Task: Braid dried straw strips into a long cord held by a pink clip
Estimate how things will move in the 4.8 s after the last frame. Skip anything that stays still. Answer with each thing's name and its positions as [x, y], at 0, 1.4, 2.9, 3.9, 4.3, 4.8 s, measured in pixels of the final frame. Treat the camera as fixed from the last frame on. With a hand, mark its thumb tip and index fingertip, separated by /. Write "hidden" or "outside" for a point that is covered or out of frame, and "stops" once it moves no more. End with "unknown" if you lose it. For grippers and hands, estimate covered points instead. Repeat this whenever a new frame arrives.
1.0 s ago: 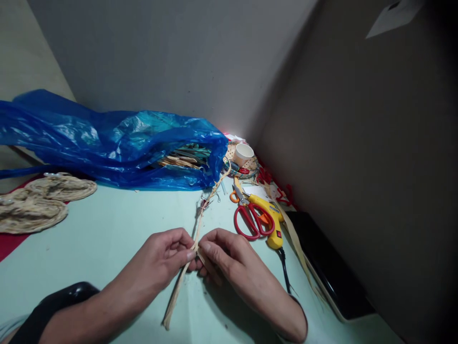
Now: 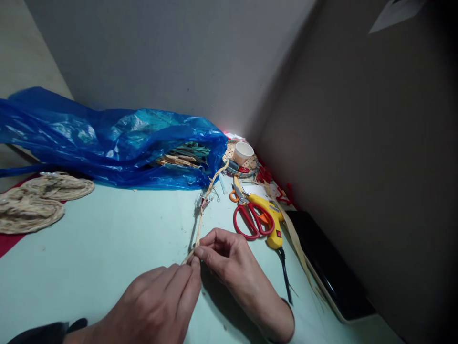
left hand: [185, 295]/[208, 276] [206, 248]/[192, 255] [196, 251]/[191, 252] [194, 256]/[192, 253] [188, 251]/[190, 262] [165, 164]/[176, 153]
right hand: [192, 252]/[197, 255] [198, 263]/[202, 275] [178, 164]/[179, 156] [172, 157]/[175, 150] [173, 160]/[176, 153] [184, 156]/[189, 155]

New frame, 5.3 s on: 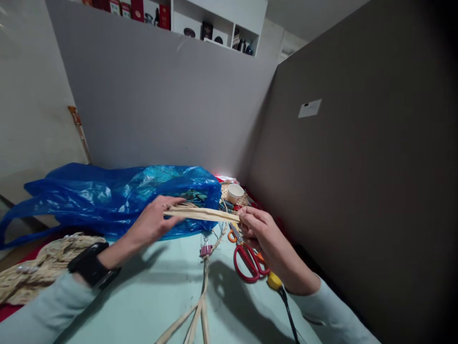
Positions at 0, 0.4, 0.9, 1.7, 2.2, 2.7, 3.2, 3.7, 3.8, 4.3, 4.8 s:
wide dried straw husk: [204, 214] [204, 236] [219, 253] [218, 262] [214, 260] [217, 262] [220, 269] [219, 272] [219, 272] [218, 264] [233, 265]
left hand: [187, 216]/[189, 204] [205, 227]/[202, 238] [221, 245]/[219, 242] [220, 256]/[218, 242] [218, 257]/[214, 248] [222, 254]/[219, 256] [222, 255]/[221, 262] [222, 256]/[223, 257] [221, 256]/[222, 259] [212, 253]/[210, 258] [162, 211]/[163, 207]
right hand: [240, 216]/[244, 223] [212, 258]/[215, 256] [223, 250]/[221, 262] [222, 254]/[222, 259] [215, 258]/[219, 264] [220, 254]/[222, 257] [221, 258]/[222, 261] [219, 259]/[223, 264] [219, 260]/[224, 266] [221, 263]/[223, 269] [244, 246]/[241, 246]

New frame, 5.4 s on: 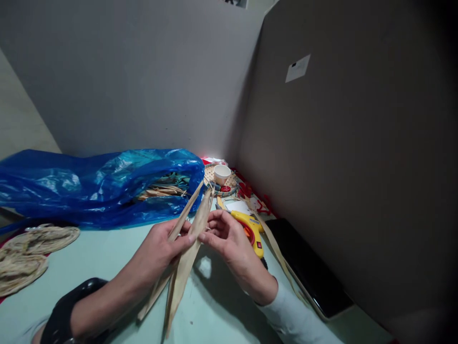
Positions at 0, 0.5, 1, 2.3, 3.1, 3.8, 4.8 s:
wide dried straw husk: [192, 248] [190, 251] [192, 252] [273, 240] stops
tapered straw strip: [175, 232] [178, 233] [184, 235] [210, 244] [216, 261] [221, 276] [210, 283]
thin straw strip: hidden hidden hidden [223, 261] [300, 237] stops
left hand: [203, 234]/[196, 238] [204, 241]/[203, 241] [197, 243]/[202, 245] [249, 254]/[231, 248] unknown
right hand: [195, 238]/[207, 222] [192, 239]/[203, 226] [195, 242]/[204, 233] [239, 238]/[238, 242] [187, 250]/[175, 249] [190, 232]/[187, 248] [172, 268]/[180, 268]

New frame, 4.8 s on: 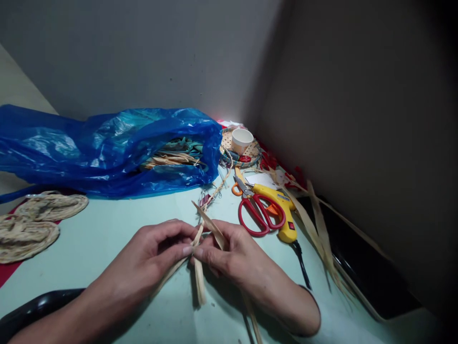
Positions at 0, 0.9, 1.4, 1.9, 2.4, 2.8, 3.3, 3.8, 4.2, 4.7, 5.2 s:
tapered straw strip: [236, 272] [242, 281] [214, 243] [237, 290] [234, 276] [238, 302] [234, 296] [215, 259] [215, 235] [213, 340] [196, 339]
left hand: [200, 245]/[203, 248] [204, 240]/[200, 249] [201, 238]/[194, 246] [201, 242]/[197, 244] [196, 263]/[189, 280] [179, 300]/[198, 294] [195, 265]/[190, 258] [195, 252]/[190, 260] [197, 248]/[193, 258] [201, 250]/[201, 254] [200, 253]/[198, 255]
right hand: [188, 251]/[197, 249] [195, 237]/[200, 245] [192, 253]/[203, 265] [182, 253]/[203, 266] [196, 252]/[201, 275] [192, 262]/[192, 285] [192, 263]/[193, 288] [193, 258]/[202, 286] [217, 244]/[227, 284] [197, 272]/[193, 297] [204, 273]/[216, 293]

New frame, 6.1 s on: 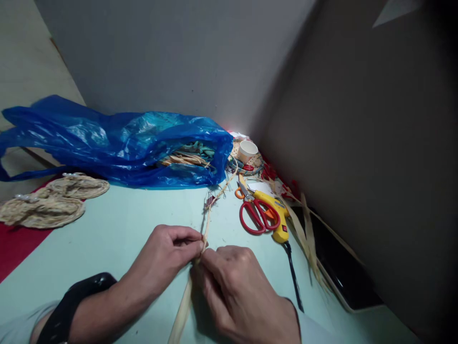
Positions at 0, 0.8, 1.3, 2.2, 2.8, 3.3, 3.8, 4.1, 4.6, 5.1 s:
braided straw cord: [207, 226] [206, 218] [205, 216] [207, 218] [206, 220] [207, 221] [206, 226] [206, 229] [202, 227] [204, 223]
tapered straw strip: [184, 306] [216, 302] hidden hidden hidden hidden [283, 278] [276, 310] [178, 321] [176, 306]
left hand: [206, 243]/[207, 247] [206, 242]/[205, 240] [205, 239]/[205, 237] [194, 259]/[204, 264] [199, 289]/[214, 276] [210, 243]/[201, 262] [203, 250]/[193, 271] [210, 254]/[200, 268] [204, 251]/[195, 263] [201, 252]/[197, 267]
right hand: [206, 275]/[203, 283] [199, 244]/[189, 249] [201, 241]/[192, 248] [204, 242]/[206, 258] [201, 246]/[198, 255] [208, 246]/[196, 256] [216, 265]/[208, 273] [198, 278]/[190, 282] [203, 298]/[198, 287] [197, 248]/[200, 268]

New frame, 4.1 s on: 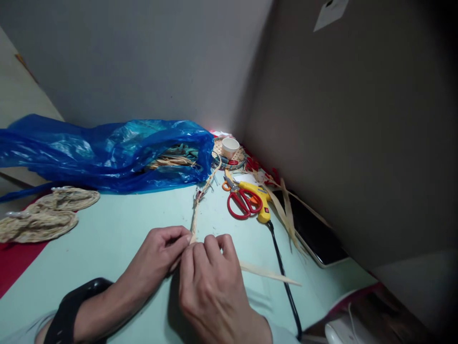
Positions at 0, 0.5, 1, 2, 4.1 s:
tapered straw strip: [258, 271] [177, 296] [173, 283] hidden hidden
left hand: [200, 238]/[193, 252] [194, 236]/[189, 249] [192, 237]/[191, 252] [187, 259]/[200, 256] [197, 234]/[188, 246]
right hand: [191, 257]/[185, 264] [194, 268]/[190, 263] [188, 234]/[192, 251] [187, 234]/[191, 241] [280, 181]/[280, 185]

